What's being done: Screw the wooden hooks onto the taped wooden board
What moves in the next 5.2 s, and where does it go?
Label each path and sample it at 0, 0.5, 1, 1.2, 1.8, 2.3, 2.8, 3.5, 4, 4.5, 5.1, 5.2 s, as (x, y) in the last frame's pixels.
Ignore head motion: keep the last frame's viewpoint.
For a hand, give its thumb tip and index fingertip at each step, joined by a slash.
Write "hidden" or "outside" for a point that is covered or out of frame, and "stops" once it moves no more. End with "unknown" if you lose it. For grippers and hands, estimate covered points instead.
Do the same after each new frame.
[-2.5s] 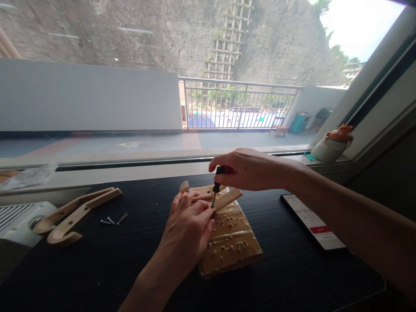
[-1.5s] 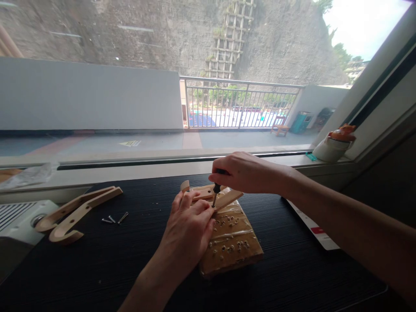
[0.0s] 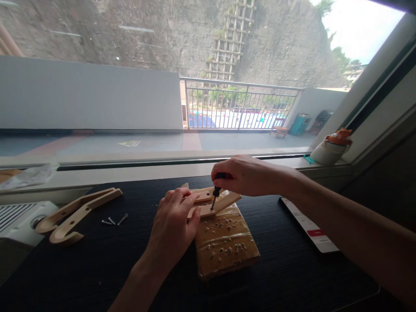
small black and red screwdriver: (216, 190) (218, 190) (216, 199) (216, 197) (215, 200) (214, 200) stops
wooden hook: (211, 210) (207, 207) (206, 217) stops
left hand: (197, 207)/(203, 195) (185, 208)/(201, 196) (184, 218)/(193, 200) (182, 223)/(181, 207) (187, 226)/(181, 204) stops
right hand: (217, 183)/(218, 186) (224, 189)/(220, 192) (223, 197)/(219, 199) (221, 196)/(221, 197) (219, 197)/(222, 198) (217, 196)/(223, 199) (218, 195)/(218, 199) (215, 190)/(218, 196) stops

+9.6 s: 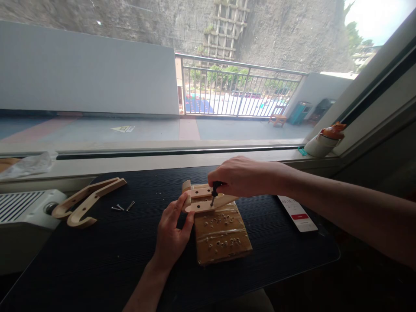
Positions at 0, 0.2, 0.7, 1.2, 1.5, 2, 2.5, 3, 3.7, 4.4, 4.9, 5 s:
right hand: (220, 188)/(220, 191) (218, 188)/(223, 188) (217, 188)/(219, 190) (220, 186)/(221, 190) (218, 186)/(224, 187) (224, 192)/(224, 198) (220, 190)/(217, 191) (217, 192)/(222, 190) (220, 187)/(225, 192) (214, 188)/(222, 191) stops

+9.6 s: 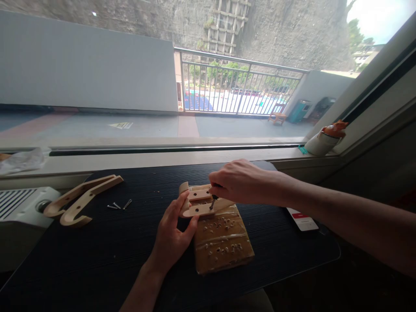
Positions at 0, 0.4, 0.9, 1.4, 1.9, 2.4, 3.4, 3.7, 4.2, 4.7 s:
small black and red screwdriver: (214, 196) (213, 196) (216, 198) (218, 195) (215, 193) (239, 199) (223, 190) (215, 192) (211, 194) (217, 196)
taped wooden board: (222, 232) (222, 232) (222, 232) (222, 232) (222, 232) (223, 231) (196, 178) (195, 180) (189, 175) (192, 178)
wooden hook: (205, 209) (204, 210) (206, 209) (205, 208) (204, 208) (206, 209) (198, 188) (198, 192) (200, 194) (202, 197)
wooden hook: (202, 192) (202, 192) (202, 192) (202, 192) (202, 192) (205, 193) (180, 190) (181, 194) (188, 203) (189, 207)
metal screw: (211, 208) (210, 208) (211, 209) (212, 204) (211, 204) (215, 208) (200, 184) (199, 186) (201, 188) (204, 191)
left hand: (195, 216)/(189, 192) (195, 216)/(189, 192) (195, 216)/(188, 192) (195, 215)/(188, 192) (195, 216)/(186, 194) (181, 183)/(192, 188) (182, 188)/(176, 182) (182, 192)/(175, 184) (189, 195)/(172, 183) (191, 199)/(172, 183)
right hand: (213, 187)/(222, 190) (220, 189)/(222, 194) (219, 192)/(223, 194) (222, 192)/(227, 197) (217, 188)/(222, 194) (242, 193)/(240, 201) (229, 195)/(220, 186) (219, 195)/(210, 189) (220, 203)/(207, 197) (222, 201)/(215, 194)

